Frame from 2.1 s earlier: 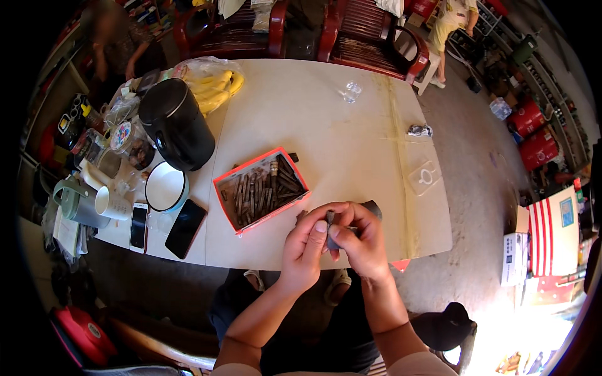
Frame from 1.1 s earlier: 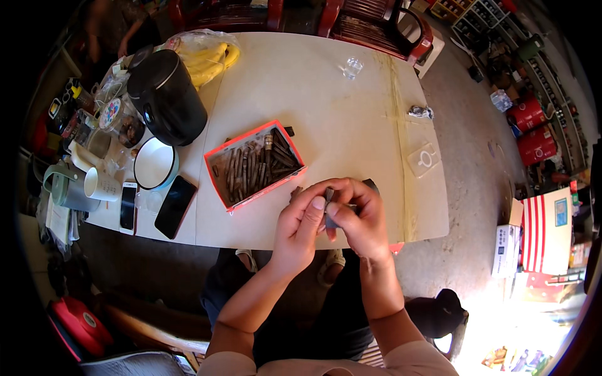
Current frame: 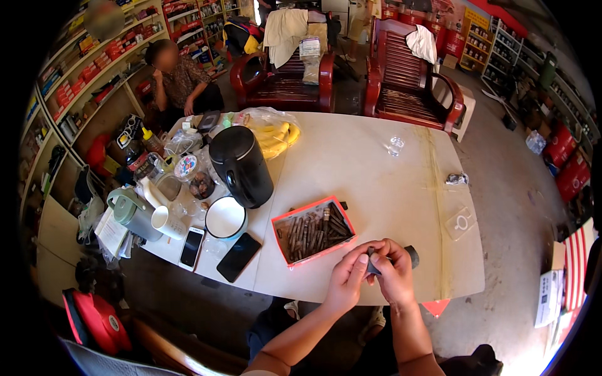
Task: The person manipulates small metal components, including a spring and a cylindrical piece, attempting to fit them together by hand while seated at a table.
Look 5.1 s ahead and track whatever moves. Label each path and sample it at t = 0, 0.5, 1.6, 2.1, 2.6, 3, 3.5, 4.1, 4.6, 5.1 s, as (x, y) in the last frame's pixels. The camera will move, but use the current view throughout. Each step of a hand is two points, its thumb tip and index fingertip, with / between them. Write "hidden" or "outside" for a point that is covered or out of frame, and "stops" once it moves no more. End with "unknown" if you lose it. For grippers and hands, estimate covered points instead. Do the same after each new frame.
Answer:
small cylindrical metal bit: (370, 254) (365, 251) (368, 252) (368, 253) (367, 255) (367, 253) (369, 255) (376, 255) (369, 287) outside
small folded gray sandpaper strip: (375, 266) (371, 266) (374, 265) (373, 270) (374, 270) (373, 268) (374, 270) (388, 265) (394, 254) (387, 285)
left hand: (362, 254)/(377, 245) (361, 254)/(374, 244) (362, 255)/(377, 247) (362, 252)/(377, 246) (361, 254)/(376, 247) (362, 253)/(376, 245) (362, 253)/(376, 248) (366, 255)/(378, 246) (362, 280)/(376, 277) outside
right hand: (370, 256)/(375, 262) (368, 255)/(376, 262) (371, 255)/(376, 261) (369, 258)/(374, 264) (369, 261)/(375, 265) (368, 259)/(373, 265) (368, 258)/(372, 265) (385, 250)/(388, 258) (392, 246)/(392, 252) (295, 312)/(301, 311)

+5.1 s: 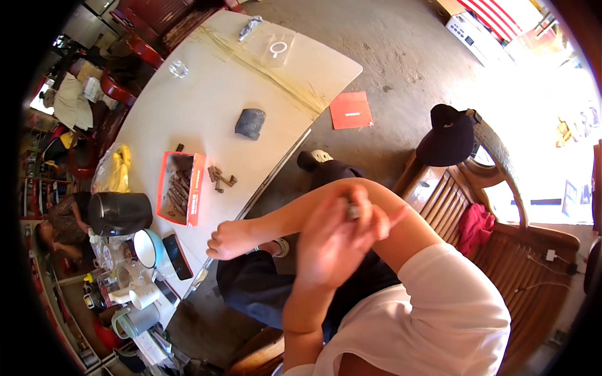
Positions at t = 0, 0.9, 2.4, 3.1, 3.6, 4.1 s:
small cylindrical metal bit: (353, 211) (187, 280) (172, 182) (179, 180) (175, 178) (177, 185)
small folded gray sandpaper strip: (201, 173) (237, 225) (187, 178) stops
left hand: (336, 198)/(362, 200) (179, 283)/(186, 273) (165, 185)/(169, 168) (174, 184)/(177, 170) (169, 183)/(174, 168) (171, 191)/(173, 178)
right hand: (220, 251)/(221, 247) (223, 229)/(227, 225) (182, 186)/(190, 176) (183, 187)/(193, 178) (176, 183)/(185, 179) (181, 192)/(187, 184)

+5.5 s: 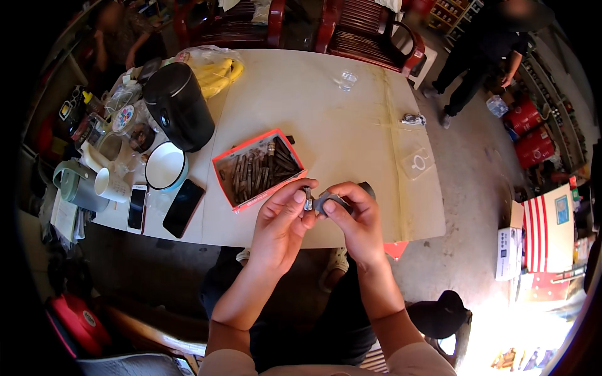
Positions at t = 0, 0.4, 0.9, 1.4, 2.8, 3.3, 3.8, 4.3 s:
small cylindrical metal bit: (307, 199) (318, 199) stops
small folded gray sandpaper strip: (330, 202) (334, 210) (331, 218) (331, 215) stops
left hand: (297, 193)/(313, 183) (310, 193)/(324, 183) (310, 195)/(326, 184) (314, 198)/(330, 190) (309, 195)/(327, 191) stops
right hand: (327, 202)/(326, 196) (330, 203)/(328, 194) (326, 206)/(329, 206) stops

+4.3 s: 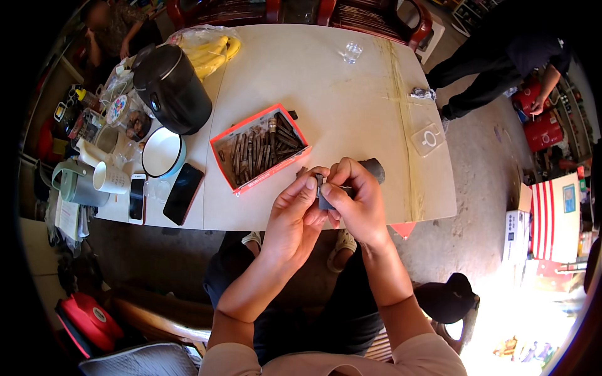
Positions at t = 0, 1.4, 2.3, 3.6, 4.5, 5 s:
small cylindrical metal bit: (319, 182) (321, 182) (318, 184) (316, 180) (315, 179) (325, 215)
small folded gray sandpaper strip: (331, 196) (332, 197) (330, 199) (328, 196) (328, 194) (358, 222)
left hand: (308, 178)/(326, 174) (309, 179)/(329, 175) (307, 180)/(327, 174) (305, 176)/(325, 171) (306, 177)/(325, 171) (310, 202)/(332, 192)
right hand: (323, 189)/(337, 191) (323, 190)/(339, 191) (323, 190)/(337, 191) (319, 190)/(333, 192) (323, 185)/(335, 190) (364, 202)/(366, 203)

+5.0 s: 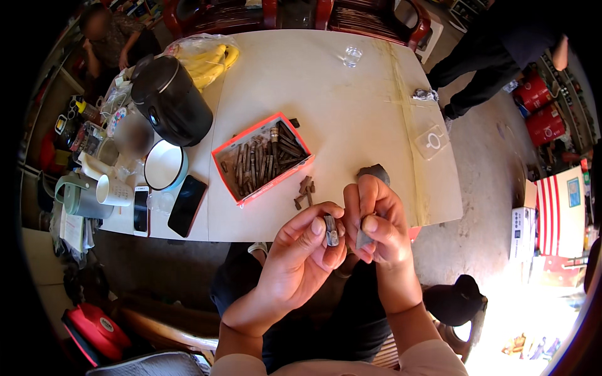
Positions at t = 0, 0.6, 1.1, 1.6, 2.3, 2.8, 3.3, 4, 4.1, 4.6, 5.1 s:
small cylindrical metal bit: (330, 230) (324, 219) (326, 208) (319, 207) (325, 198) (337, 199) (330, 194) stops
small folded gray sandpaper strip: (364, 236) (347, 232) (354, 220) (343, 222) (336, 218) (348, 217) (341, 217) (339, 213) stops
left hand: (315, 219)/(337, 207) (312, 214)/(329, 197) (315, 211)/(323, 195) (317, 218)/(320, 196) (314, 201)/(330, 187) (325, 202)/(339, 188) (319, 195)/(336, 182) (320, 195)/(337, 184) (319, 194)/(338, 184) (321, 199)/(335, 186) (315, 193)/(334, 183)
right hand: (369, 217)/(371, 217) (338, 230)/(349, 221) (335, 221)/(347, 215) (329, 221)/(341, 218) (328, 210)/(346, 209) (337, 207)/(358, 207) (333, 205)/(352, 206) stops

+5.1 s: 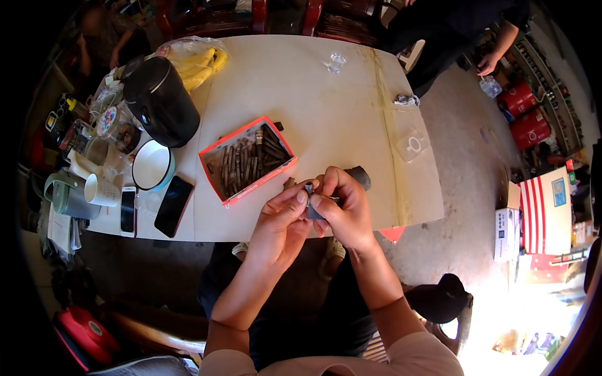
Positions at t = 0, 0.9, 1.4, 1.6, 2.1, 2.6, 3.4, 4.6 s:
small cylindrical metal bit: (309, 191) (311, 192) (313, 192) (313, 194) (323, 226) (326, 225) (315, 200) (320, 203)
small folded gray sandpaper strip: (320, 208) (321, 209) (324, 207) (325, 212) (365, 229) (352, 236) (329, 219) (331, 219)
left hand: (298, 191)/(315, 181) (301, 193)/(318, 182) (303, 197)/(316, 183) (301, 196)/(318, 184) (308, 220)/(333, 207) (310, 222)/(334, 205) (301, 200)/(315, 186) (307, 204)/(328, 197)
right hand: (312, 200)/(330, 201) (313, 201)/(330, 201) (315, 200)/(334, 200) (315, 203)/(333, 203) (364, 207)/(367, 210) (346, 233)/(361, 224) (313, 213)/(329, 212) (322, 210)/(341, 210)

